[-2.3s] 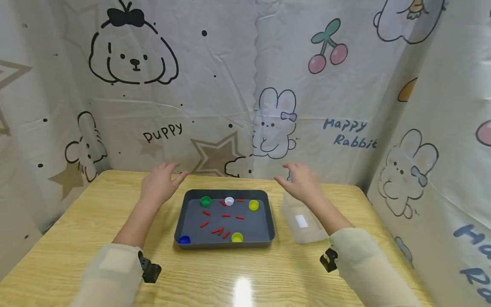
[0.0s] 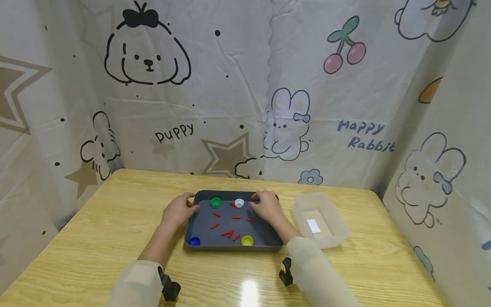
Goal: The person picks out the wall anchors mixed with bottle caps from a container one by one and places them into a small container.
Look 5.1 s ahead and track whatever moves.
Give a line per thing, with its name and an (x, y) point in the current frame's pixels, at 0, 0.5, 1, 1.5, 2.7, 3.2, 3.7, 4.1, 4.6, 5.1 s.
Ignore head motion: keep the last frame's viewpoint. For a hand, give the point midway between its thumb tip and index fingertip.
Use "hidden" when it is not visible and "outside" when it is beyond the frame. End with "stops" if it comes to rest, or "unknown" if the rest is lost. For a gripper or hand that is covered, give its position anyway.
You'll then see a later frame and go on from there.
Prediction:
red wall anchor: (250, 203) (250, 203) (250, 202) (250, 205) (250, 199) (256, 194) (267, 190) (278, 188) (292, 188) (305, 189)
right hand: (250, 200) (251, 200) (252, 203) (253, 205) (254, 200) (259, 195) (270, 191) (280, 190) (294, 189) (307, 191)

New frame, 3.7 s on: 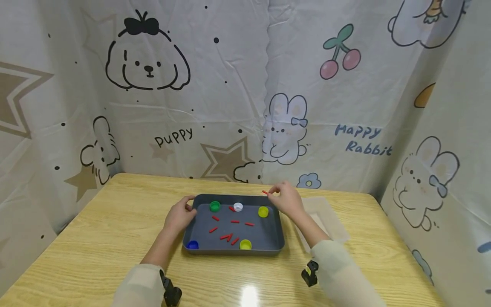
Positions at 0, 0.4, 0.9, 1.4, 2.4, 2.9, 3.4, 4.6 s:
red wall anchor: (265, 193) (276, 191) (290, 191) (303, 192) (316, 198) (318, 200) (308, 219) (308, 219)
right hand: (268, 195) (278, 193) (292, 193) (305, 194) (319, 200) (320, 202) (319, 202) (311, 199)

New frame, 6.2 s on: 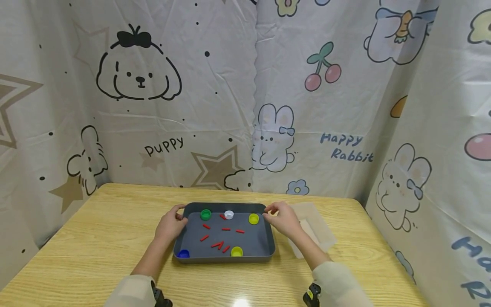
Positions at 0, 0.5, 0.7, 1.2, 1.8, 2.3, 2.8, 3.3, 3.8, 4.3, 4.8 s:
red wall anchor: (240, 231) (240, 231) (240, 231) (240, 231) (239, 230) (240, 231) (241, 225) (248, 220) (257, 214) (267, 210) (280, 209)
right hand: (264, 212) (251, 218) (247, 222) (240, 228) (240, 230) (240, 230) (242, 224) (248, 220) (259, 214) (268, 211) (281, 209)

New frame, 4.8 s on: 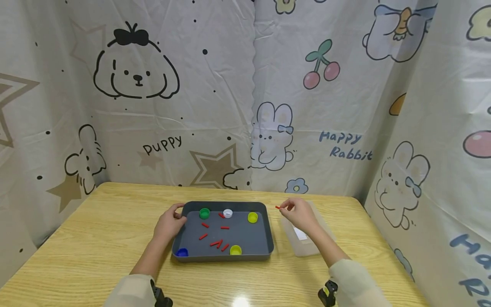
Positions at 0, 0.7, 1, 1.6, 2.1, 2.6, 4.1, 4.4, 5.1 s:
red wall anchor: (278, 207) (292, 208) (296, 209) (306, 212) (309, 213) (310, 212) (306, 227) stops
right hand: (280, 208) (292, 209) (296, 210) (308, 213) (310, 214) (310, 213) (296, 206) (289, 206) (275, 204)

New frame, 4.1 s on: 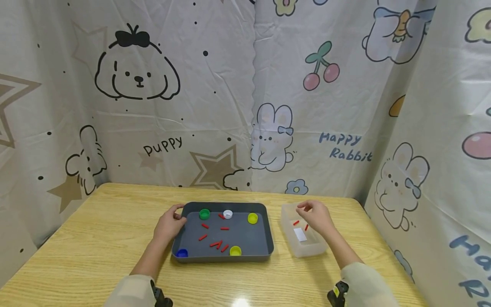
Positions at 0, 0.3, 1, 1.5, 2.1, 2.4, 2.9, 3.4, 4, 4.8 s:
right hand: (296, 207) (289, 207) (275, 205) (262, 208) (245, 213) (238, 217) (229, 224) stops

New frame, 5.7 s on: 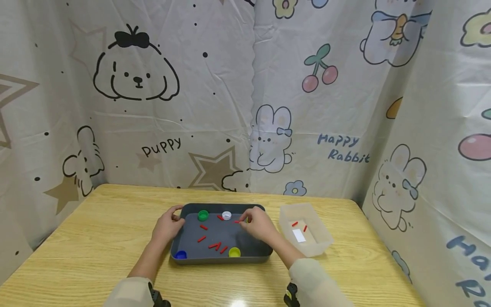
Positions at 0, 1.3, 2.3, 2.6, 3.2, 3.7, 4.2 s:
red wall anchor: (239, 222) (281, 207) (298, 208) (302, 209) (299, 234) stops
right hand: (240, 222) (282, 207) (299, 209) (303, 210) (306, 210) (302, 209) (293, 206)

